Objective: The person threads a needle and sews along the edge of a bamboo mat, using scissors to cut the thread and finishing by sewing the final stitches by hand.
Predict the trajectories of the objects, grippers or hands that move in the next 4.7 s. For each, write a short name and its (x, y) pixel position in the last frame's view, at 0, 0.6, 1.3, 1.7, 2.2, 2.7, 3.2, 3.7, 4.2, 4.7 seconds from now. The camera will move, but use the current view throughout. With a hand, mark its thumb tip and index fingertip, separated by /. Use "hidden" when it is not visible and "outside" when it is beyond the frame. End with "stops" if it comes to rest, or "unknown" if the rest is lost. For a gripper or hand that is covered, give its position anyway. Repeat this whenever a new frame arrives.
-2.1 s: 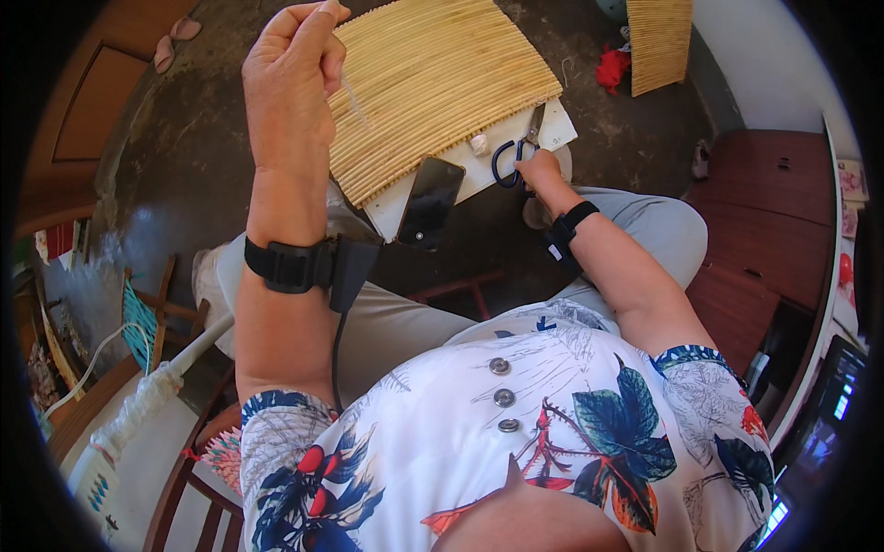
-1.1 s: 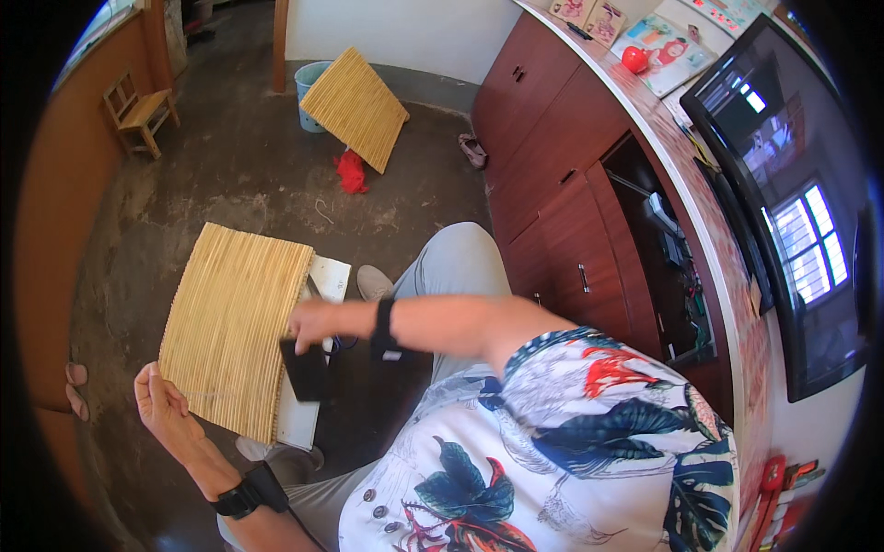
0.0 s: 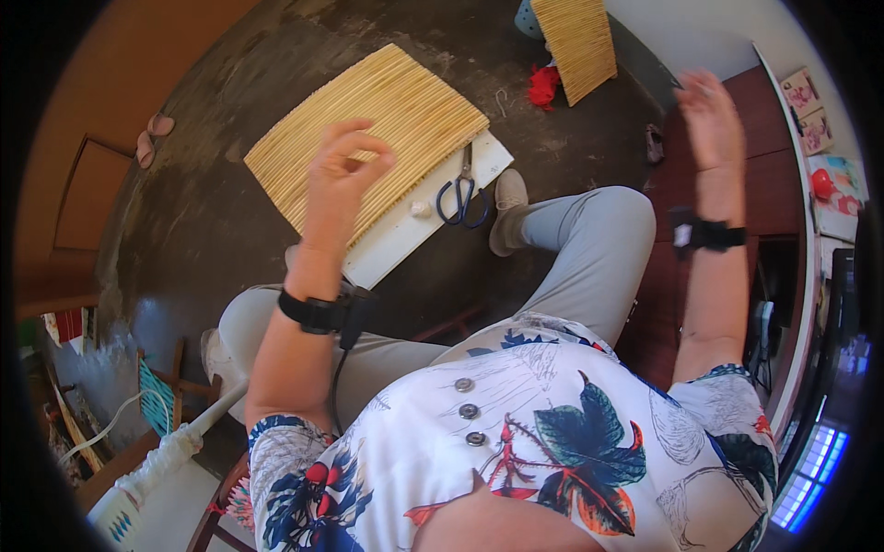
large bamboo mat: (370, 138) (370, 138) (370, 138) (370, 138) (370, 138) (375, 147) (348, 139) (309, 125) (375, 104) (348, 105)
needle with white thread: hidden (406, 180) (484, 112) (511, 149) (569, 136) (567, 135) (560, 140) (576, 147) (593, 155) (610, 164)
left hand: (389, 159)/(386, 153) (296, 163)/(303, 155) (332, 149)/(338, 149) (381, 206)/(383, 206) (375, 209)/(369, 206) (302, 203)/(294, 210) (270, 177)/(263, 173) (165, 321)/(145, 287) (194, 330)/(162, 288) (173, 330)/(146, 292)
right hand: (704, 85)/(697, 70) (494, 198)/(498, 216) (613, 99)/(614, 101) (644, 98)/(636, 102) (631, 94)/(624, 100) (577, 104)/(573, 99) (571, 93)/(567, 93) (566, 63)/(558, 69) (656, 107)/(649, 108) (635, 92)/(625, 93)

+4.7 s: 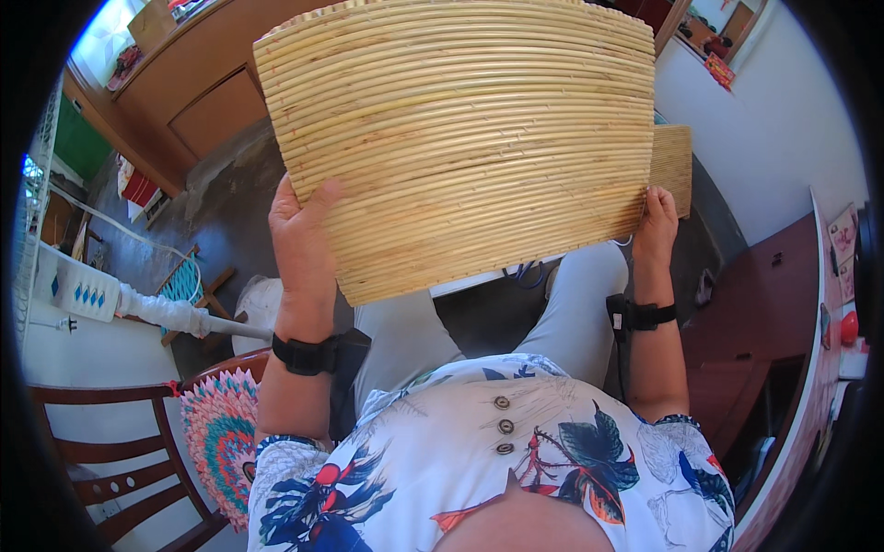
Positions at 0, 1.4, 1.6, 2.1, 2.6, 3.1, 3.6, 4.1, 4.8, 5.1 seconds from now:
large bamboo mat: (470, 145) (469, 126) (476, 124) (471, 155) (451, 181) (451, 214) (442, 112) (431, 109) (423, 137) (421, 139)
needle with white thread: (628, 240) hidden hidden hidden hidden hidden hidden (528, 178) (428, 165) (418, 151)
left hand: (336, 180)/(329, 155) (382, 193)/(368, 171) (396, 194)/(381, 169) (400, 224)/(388, 205) (424, 245)/(433, 226) (420, 253)/(436, 233) (381, 117)/(369, 104) (323, 90)/(325, 71) (333, 149)/(315, 128) (332, 146)/(315, 128)
right hand: (654, 188)/(647, 188) (570, 170)/(570, 168) (579, 162)/(578, 161) (602, 156)/(598, 157) (576, 165)/(571, 167) (554, 180)/(543, 184) (598, 157)/(592, 161) (530, 170)/(529, 171) (437, 163)/(428, 167) (428, 161)/(424, 168)

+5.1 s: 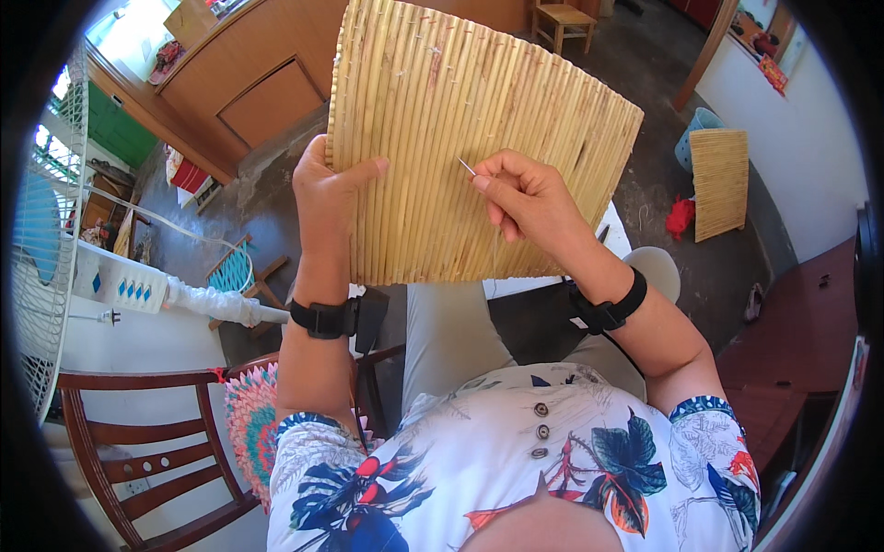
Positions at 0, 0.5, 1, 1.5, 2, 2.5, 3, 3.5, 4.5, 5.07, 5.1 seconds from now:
needle with white thread: (470, 168) (443, 177) (427, 217) (439, 207) (437, 216) (437, 224) (458, 212) (466, 197) (465, 170) (455, 175) (455, 174)
left hand: (381, 160)/(363, 141) (372, 159)/(355, 139) (381, 155)/(362, 137) (377, 160)/(358, 142) (372, 162)/(353, 142) (367, 166)/(349, 145) (371, 161)/(356, 136) (380, 155)/(366, 131) (391, 151)/(377, 125) stops
right hand: (480, 180)/(476, 186) (449, 181)/(449, 191) (437, 220)/(440, 209) (448, 223)/(451, 211) (454, 215)/(455, 207) (453, 220)/(456, 214) (470, 234)/(469, 227) (473, 192)/(478, 186) (469, 173)/(472, 178) (463, 182)/(464, 190) (463, 182)/(464, 190)

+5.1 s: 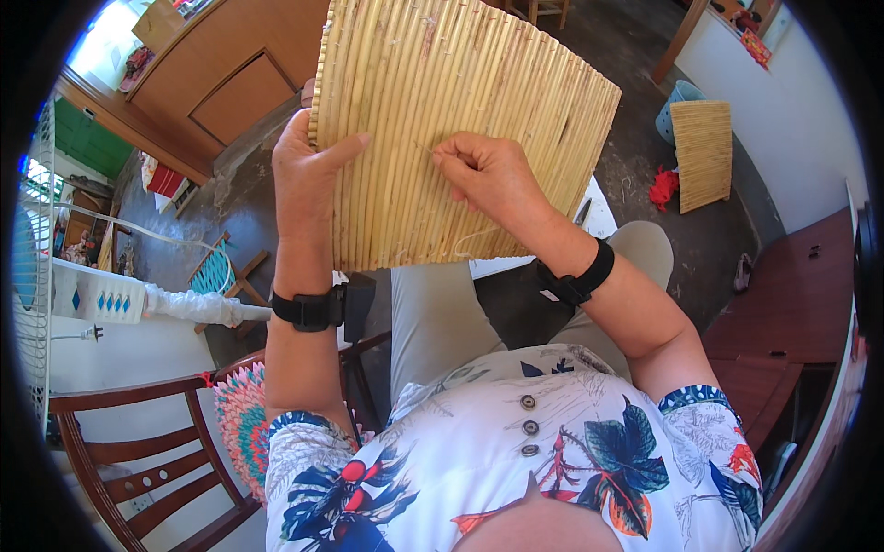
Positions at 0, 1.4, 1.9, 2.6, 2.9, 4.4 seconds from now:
large bamboo mat: (456, 134) (460, 129) (466, 128) (459, 129) (433, 124) (527, 93)
needle with white thread: (430, 150) (440, 151) (445, 145) (442, 146) (471, 180) hidden
left hand: (363, 136)/(347, 108) (371, 136)/(353, 112) (380, 135)/(362, 111) (376, 137)/(363, 107) (339, 137)/(329, 111) (459, 135)/(471, 121)
right hand: (438, 158)/(440, 166) (450, 154)/(451, 170) (455, 156)/(454, 169) (446, 149)/(452, 162) (470, 180)/(476, 193) (636, 114)/(629, 116)

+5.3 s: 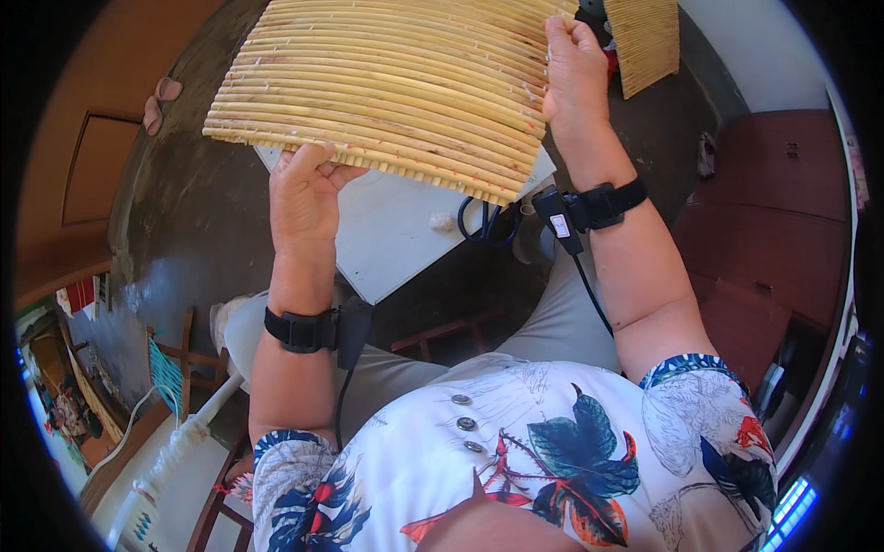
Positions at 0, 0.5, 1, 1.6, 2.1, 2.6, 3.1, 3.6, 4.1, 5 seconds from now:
large bamboo mat: (401, 72) (396, 31) outside outside (451, 46) (464, 28) (469, 8) (484, 12) (387, 16) (499, 42)
needle with white thread: (547, 41) (561, 54) (575, 43) (534, 78) hidden hidden hidden hidden hidden hidden
left hand: (322, 144)/(332, 121) (330, 153)/(333, 123) (265, 142)/(268, 120) (273, 140)/(234, 117) unknown
right hand: (551, 17)/(546, 22) (569, 24)/(559, 27) (584, 20)/(572, 25) (563, 23)/(554, 24) (552, 3)/outside (555, 32)/(517, 30) (551, 29)/(513, 30) (562, 28)/(526, 26) (542, 11)/(533, 17) (522, 50)/(513, 60)

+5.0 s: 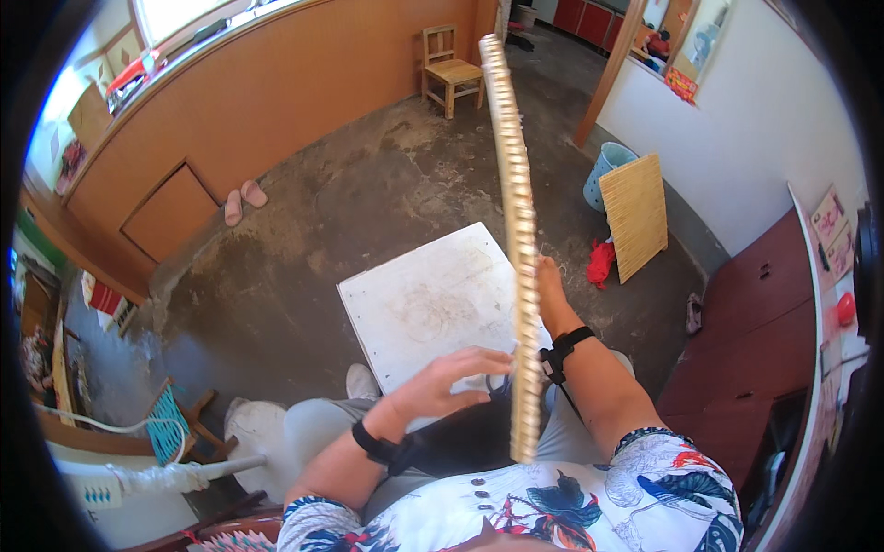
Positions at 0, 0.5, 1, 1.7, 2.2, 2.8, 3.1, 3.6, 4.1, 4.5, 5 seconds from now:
large bamboo mat: (521, 248) (473, 321) (477, 321) (470, 326) (462, 313) (465, 305) (440, 309) (441, 295) (443, 284) (440, 270) (440, 255)
left hand: (488, 394)/(506, 368) (353, 260)/(306, 231) (351, 262)/(332, 229) (350, 266)/(327, 221) (369, 260)/(359, 227) (413, 293)/(393, 241) (362, 276)/(384, 263) (386, 330)/(385, 307) (375, 305)/(370, 287) (371, 303)/(366, 284) (370, 302)/(364, 282)
right hand: (535, 255)/(529, 262) (475, 326)/(475, 337) (474, 330)/(476, 340) (475, 334)/(478, 343) (489, 316)/(484, 326) (496, 304)/(489, 319) (515, 281)/(509, 286) (552, 234)/(550, 241) stops

